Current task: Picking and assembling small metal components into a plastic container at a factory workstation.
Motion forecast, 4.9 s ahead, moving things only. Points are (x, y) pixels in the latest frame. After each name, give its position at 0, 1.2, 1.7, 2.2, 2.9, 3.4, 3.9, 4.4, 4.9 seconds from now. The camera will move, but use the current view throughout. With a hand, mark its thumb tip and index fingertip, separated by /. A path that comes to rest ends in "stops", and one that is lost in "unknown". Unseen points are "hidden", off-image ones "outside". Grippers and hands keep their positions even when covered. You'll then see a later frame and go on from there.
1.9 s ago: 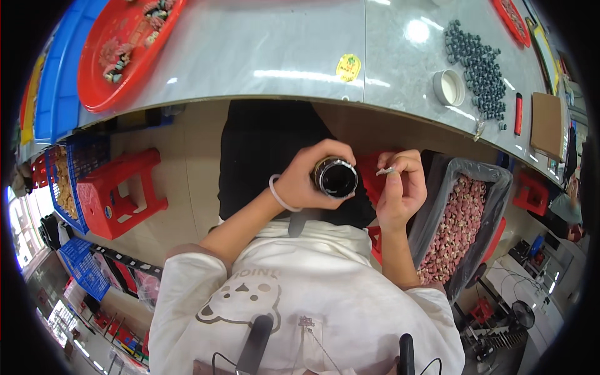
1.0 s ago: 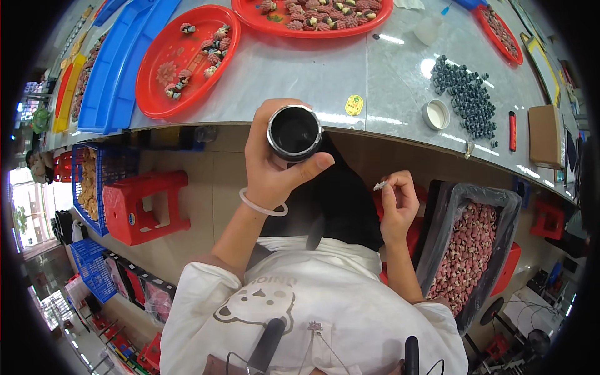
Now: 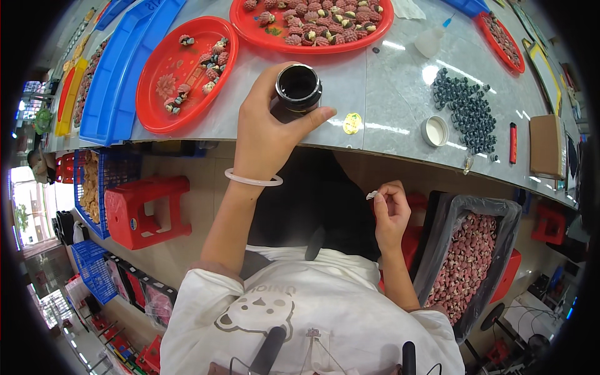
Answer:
dark jar with green and yellow label: (297, 92) (306, 80) stops
round silver screw cap: (434, 131) (434, 131) (434, 131) (434, 131) (434, 131) (434, 131) (418, 159) (397, 192) (377, 192)
crumpled silver foil seal: (468, 164) (468, 164) (468, 164) (459, 168) (449, 186) (422, 204) (309, 195) (335, 188) (339, 186)
small silver foil scrap: (372, 195) (450, 197) (467, 162) hidden hidden hidden hidden hidden hidden
left hand: (330, 111)/(303, 77) (422, 195)/(431, 189) (447, 193)/(449, 184) (456, 185)/(453, 177) (444, 197)/(444, 190) (413, 212)/(418, 208) (309, 201)/(314, 196) (338, 198)/(346, 197) (339, 196)/(351, 189)
right hand: (377, 195)/(378, 196) (455, 198)/(453, 199) (472, 164)/(471, 163) (466, 171)/(466, 171) (453, 191)/(458, 184) (460, 196)/(477, 176) (402, 127)/(427, 97) (443, 190)/(423, 140) (417, 181)/(404, 143)

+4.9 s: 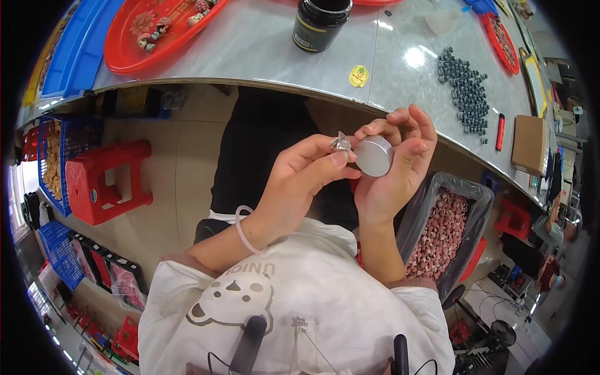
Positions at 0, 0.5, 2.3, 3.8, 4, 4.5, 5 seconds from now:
dark jar with green and yellow label: (320, 22) (320, 22) (320, 22) (317, 178) (299, 173) (313, 185) (317, 189)
round silver screw cap: (373, 156) hidden outside (335, 189) (318, 182) (341, 200) (340, 196)
crumpled silver foil seal: (340, 142) (349, 157) (255, 78) (304, 115) (293, 118) (295, 124) (310, 131)
left hand: (336, 155)/(348, 149) (345, 170)/(355, 168) (266, 98)/(269, 85) (314, 129)/(326, 124) (298, 140)/(307, 129) (289, 142)/(301, 138) (307, 161)/(317, 154)
right hand: (428, 147)/(410, 107) (403, 158)/(385, 122) outside (304, 240)/(349, 179) (296, 237)/(313, 157) (335, 237)/(352, 181) (318, 207)/(334, 180)

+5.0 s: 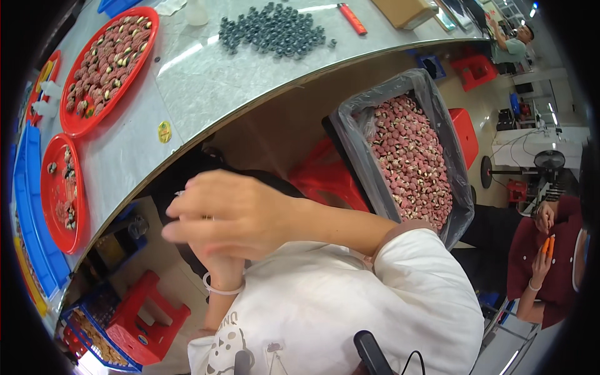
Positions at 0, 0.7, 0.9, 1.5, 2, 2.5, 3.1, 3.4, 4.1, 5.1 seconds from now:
dark jar with green and yellow label: (206, 230) (221, 227) (225, 226) (240, 214) (236, 215) (237, 218) (233, 223) (236, 220) (215, 220) (209, 227)
round silver screw cap: (214, 225) (227, 216) (235, 227) (258, 202) (228, 222) (218, 232) (217, 233) (214, 233) (219, 223) (214, 226)
crumpled silver foil seal: (179, 194) (187, 194) (192, 189) (206, 184) (199, 189) (202, 188) (200, 191) (201, 189) (199, 191) (189, 194)
left hand: (201, 212)/(207, 199) (220, 210)/(216, 197) (228, 208)/(217, 193) (213, 192)/(219, 183) (204, 196)/(211, 185) (205, 195)/(217, 185) (205, 198)/(215, 187) (205, 196)/(215, 187) (212, 200)/(215, 194) (199, 205)/(206, 197)
right hand: (208, 245)/(177, 228) (228, 253)/(205, 225) (230, 245)/(214, 208) (247, 248)/(219, 179) (232, 255)/(218, 163) (226, 264)/(208, 171) (231, 263)/(193, 203) (235, 268)/(209, 197) (205, 239)/(187, 209) (227, 234)/(181, 221)

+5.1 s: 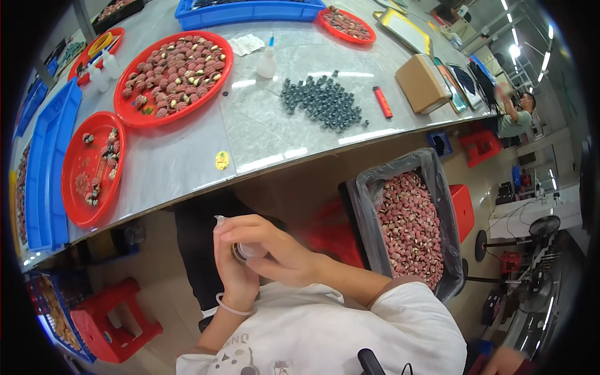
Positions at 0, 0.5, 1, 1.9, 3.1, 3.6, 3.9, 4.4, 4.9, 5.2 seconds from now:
dark jar with green and yellow label: (238, 251) (250, 253) (261, 245) (264, 246) (269, 248) (268, 243) (268, 241) (265, 241) (250, 239) (251, 239)
round silver screw cap: (250, 249) (258, 255) (254, 249) (244, 257) (272, 254) (251, 253) (251, 249) (250, 250) (242, 242) (244, 240)
crumpled silver foil seal: (219, 219) (234, 215) (231, 214) (233, 213) (235, 213) (235, 214) (236, 212) (235, 211) (219, 212) (218, 213)
left hand: (226, 231)/(234, 226) (248, 233)/(253, 226) (235, 222)/(244, 215) (238, 222)/(246, 214) (239, 223)/(248, 214) (240, 222)/(248, 213) (240, 220)/(249, 213) (240, 220)/(247, 212) (224, 219)/(231, 210) (224, 219)/(232, 210)
right hand: (256, 260)/(226, 237) (242, 281)/(224, 237) (269, 231)/(250, 189) (247, 259)/(239, 195) (290, 256)/(279, 202) (240, 248)/(250, 197) (240, 245)/(251, 195) (239, 251)/(245, 189) (269, 273)/(267, 204) (265, 255)/(267, 190)

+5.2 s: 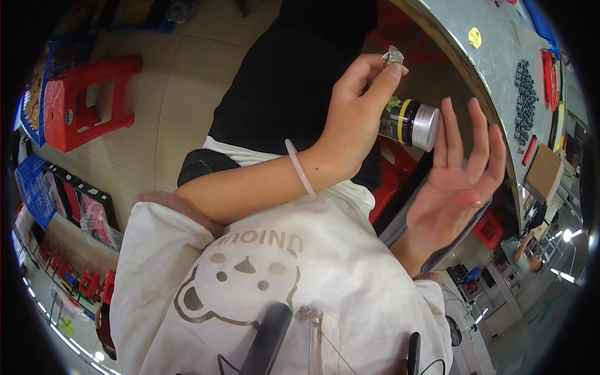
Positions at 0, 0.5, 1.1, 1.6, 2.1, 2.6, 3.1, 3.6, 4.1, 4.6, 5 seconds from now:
dark jar with green and yellow label: (398, 121) (396, 123) (395, 141) (401, 146) (391, 148) (389, 149) (381, 140) (499, 127) (523, 63) (526, 68) (526, 68)
round silver screw cap: (426, 128) (423, 132) (431, 153) (430, 157) (432, 160) (434, 169) (424, 157) (535, 149) (545, 71) (555, 80) (555, 80)
crumpled silver foil seal: (393, 56) (392, 58) (405, 76) (416, 89) (417, 93) (414, 91) (395, 81) (402, 77) (398, 69) (384, 71) (391, 79)
left hand: (401, 71)/(405, 71) (402, 72)/(404, 72) (408, 88)/(414, 96) (415, 94)/(419, 104) (417, 99)/(421, 110) (410, 95)/(413, 107) (395, 85)/(399, 94) (404, 82)/(405, 92) (400, 77)/(401, 83) (383, 79)/(383, 82) (391, 85)/(389, 89)
right hand: (491, 201)/(501, 125) (510, 191)/(509, 116) (477, 157)/(510, 101) (428, 176)/(502, 148) (432, 192)/(497, 133) (431, 194)/(502, 136) (467, 151)/(503, 121) unknown

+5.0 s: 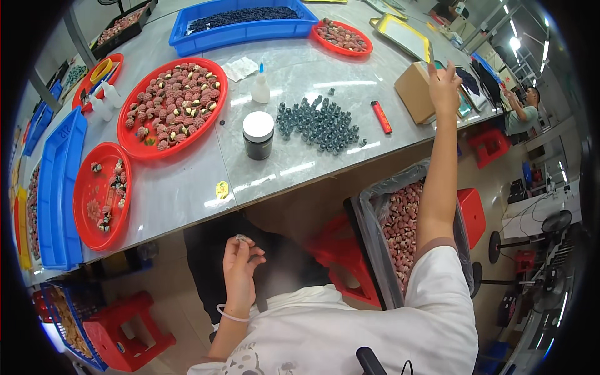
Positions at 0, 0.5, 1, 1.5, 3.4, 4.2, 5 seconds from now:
crumpled silver foil seal: (242, 238) (244, 238) (241, 245) (240, 247) (189, 286) (192, 272) (200, 260)
cardboard box with shipping label: (417, 92) (426, 97) (431, 206) (421, 225) (332, 209) hidden (323, 197)
left hand: (244, 242)/(248, 242) (246, 242)/(249, 245) (246, 248)/(249, 251) (242, 251)/(248, 253) (194, 292)/(200, 283) (195, 277)/(202, 273) (202, 264)/(209, 260)
right hand: (431, 65)/(451, 64) (429, 81)/(456, 62) (464, 184)/(426, 123) (434, 200)/(388, 151) (343, 187)/(337, 176) (310, 138)/(314, 124) (322, 182)/(330, 164)

